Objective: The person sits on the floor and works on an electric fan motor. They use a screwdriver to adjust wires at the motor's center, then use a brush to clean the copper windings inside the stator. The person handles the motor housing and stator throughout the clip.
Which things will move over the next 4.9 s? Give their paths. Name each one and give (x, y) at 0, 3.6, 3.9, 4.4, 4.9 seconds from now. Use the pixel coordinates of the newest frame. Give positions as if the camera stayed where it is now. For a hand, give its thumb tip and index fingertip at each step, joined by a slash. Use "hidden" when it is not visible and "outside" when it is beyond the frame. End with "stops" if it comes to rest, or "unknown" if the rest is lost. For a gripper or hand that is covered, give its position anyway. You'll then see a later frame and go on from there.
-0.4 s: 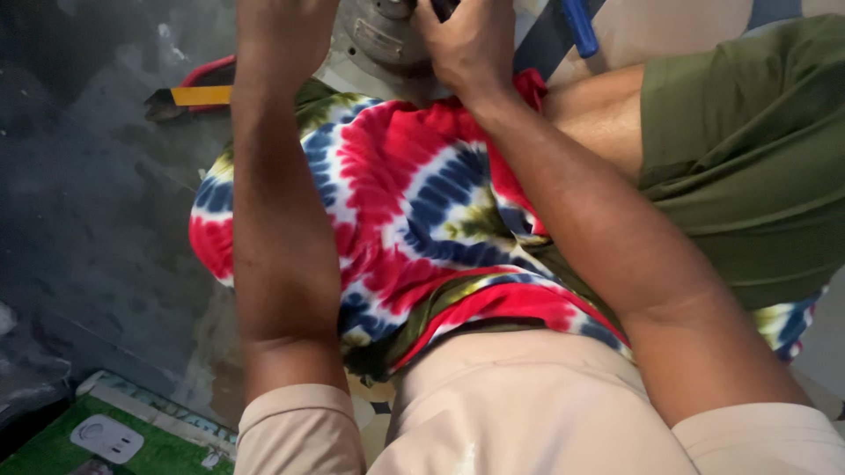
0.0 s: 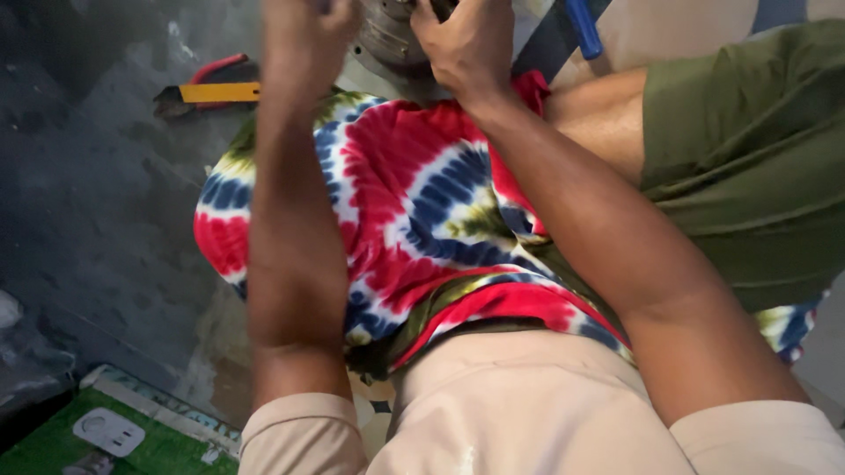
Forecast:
green-handled tester screwdriver with orange shaft: (444, 8) (453, 10) (443, 5) outside outside
left hand: outside/(341, 10) outside outside outside (420, 10)/(431, 2)
right hand: outside (427, 3)/(447, 10) outside (425, 2)/outside outside

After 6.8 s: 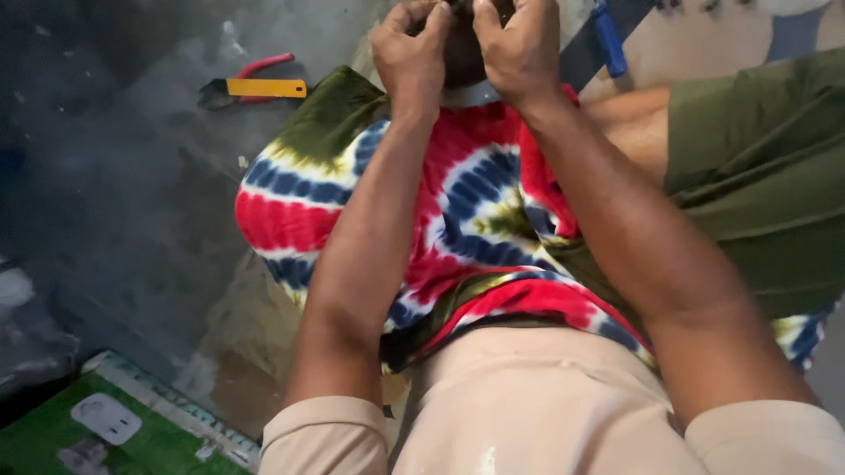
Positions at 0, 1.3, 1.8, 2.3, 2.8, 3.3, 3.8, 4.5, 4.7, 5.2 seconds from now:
green-handled tester screwdriver with orange shaft: (503, 11) outside outside outside outside outside outside outside outside outside
left hand: (442, 5)/(439, 7) (445, 5)/(445, 4) (444, 4)/(445, 4) (443, 10)/(442, 11) (443, 9)/(442, 11) (441, 7)/(444, 11) (440, 8)/(441, 8) (416, 31)/(412, 25) stops
right hand: (481, 2)/(496, 17) outside (460, 0)/outside outside outside outside outside outside outside outside

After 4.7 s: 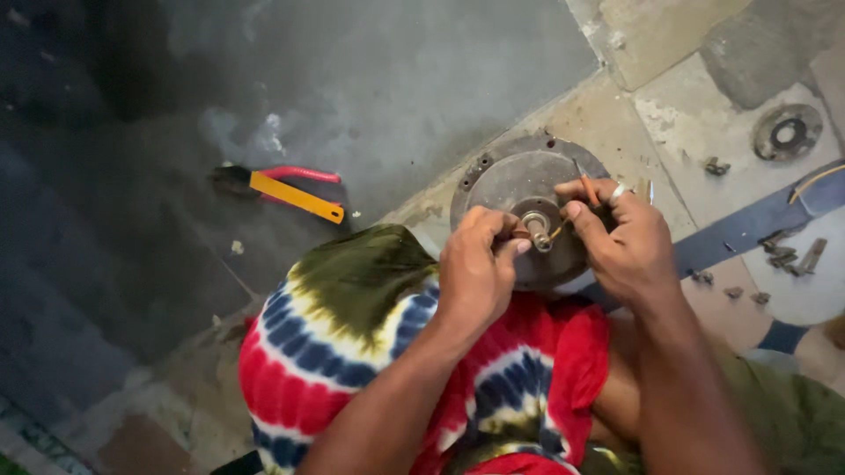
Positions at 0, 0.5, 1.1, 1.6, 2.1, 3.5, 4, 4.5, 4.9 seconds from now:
green-handled tester screwdriver with orange shaft: (595, 202) (590, 207) (619, 219) (589, 245) (607, 234) stops
left hand: (522, 242)/(517, 229) (522, 237)/(518, 228) (523, 234)/(518, 227) (523, 228)/(520, 225) (520, 227)/(520, 221) (519, 232)/(500, 216) (517, 234)/(503, 216) (520, 234)/(514, 227) (520, 233)/(516, 218)
right hand: (574, 207)/(566, 190) (569, 211)/(562, 196) (583, 234)/(576, 223) (557, 231)/(558, 228) (572, 237)/(567, 241) (571, 241)/(570, 248) (577, 244)/(574, 247) stops

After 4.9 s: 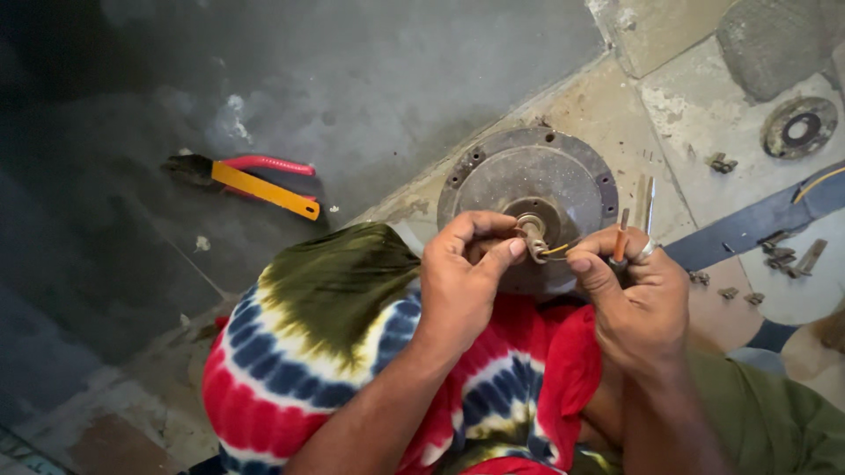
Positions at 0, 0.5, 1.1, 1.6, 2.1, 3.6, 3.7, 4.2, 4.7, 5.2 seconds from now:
green-handled tester screwdriver with orange shaft: (619, 253) (621, 254) (622, 249) (609, 255) (606, 251) (586, 284) (619, 273) (662, 268) (621, 262) (624, 277)
left hand: (518, 243)/(514, 226) (515, 233)/(517, 222) (522, 242)/(520, 227) (514, 235)/(508, 210) (521, 234)/(508, 213) (537, 262)/(528, 245) (531, 259)/(524, 250) (524, 243)/(521, 236) (536, 235)/(527, 222) (516, 233)/(517, 220)
right hand: (579, 255)/(579, 259) (579, 260)/(577, 260) (581, 254)/(582, 255) (574, 262)/(577, 272) (572, 246)/(578, 241) (573, 301)/(573, 248) (613, 284)/(618, 235) (635, 314)/(659, 245) (600, 256)/(613, 232) (552, 309)/(592, 261)

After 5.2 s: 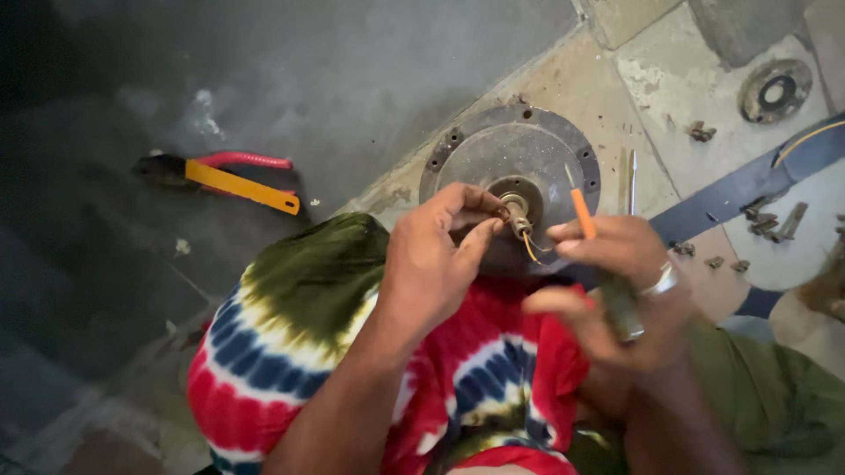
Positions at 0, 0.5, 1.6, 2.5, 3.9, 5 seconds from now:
green-handled tester screwdriver with orange shaft: (601, 260) (597, 254) (592, 232) (598, 239) (448, 267) (575, 357)
left hand: (494, 222)/(495, 208) (498, 220)/(498, 207) (502, 234)/(504, 217) (491, 222)/(494, 208) (495, 177)/(497, 167) (534, 229)/(525, 215)
right hand: (532, 296)/(568, 245) (558, 231)/(590, 219) (557, 225)/(586, 217) (550, 234)/(580, 226) (516, 242)/(502, 229) (600, 237)/(587, 215)

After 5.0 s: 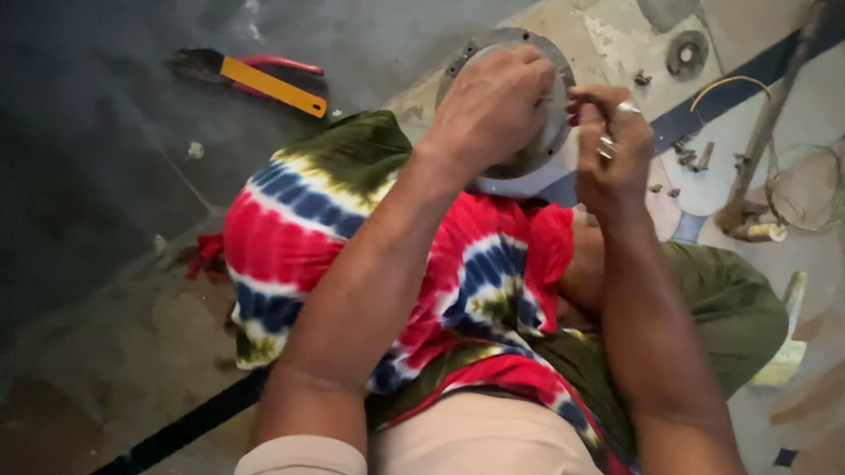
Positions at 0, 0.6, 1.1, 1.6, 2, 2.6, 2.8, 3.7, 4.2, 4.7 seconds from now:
round gray metal fan motor housing: (508, 103) (508, 103) (508, 103) (508, 103) (524, 111) (528, 113) (533, 111) (526, 106) stops
green-handled tester screwdriver with orange shaft: (594, 136) (577, 113) (582, 114) (651, 113) (665, 125) stops
left hand: (543, 104)/(537, 93) (538, 93)/(547, 78) (556, 76)/(562, 58) (477, 65)/(450, 45) (471, 69)/(444, 81) (486, 49)/(449, 69) (497, 41)/(447, 53) (476, 52)/(458, 66) (482, 61)/(450, 42) (473, 65)/(445, 72)
right hand: (588, 108)/(578, 96) (540, 105)/(546, 92) (545, 111)/(548, 94) (635, 110)/(643, 90) (585, 115)/(582, 114) (571, 118)/(579, 115) (574, 113)/(586, 109) (606, 92)/(618, 85) (705, 105)/(701, 103) (584, 97)/(581, 98)

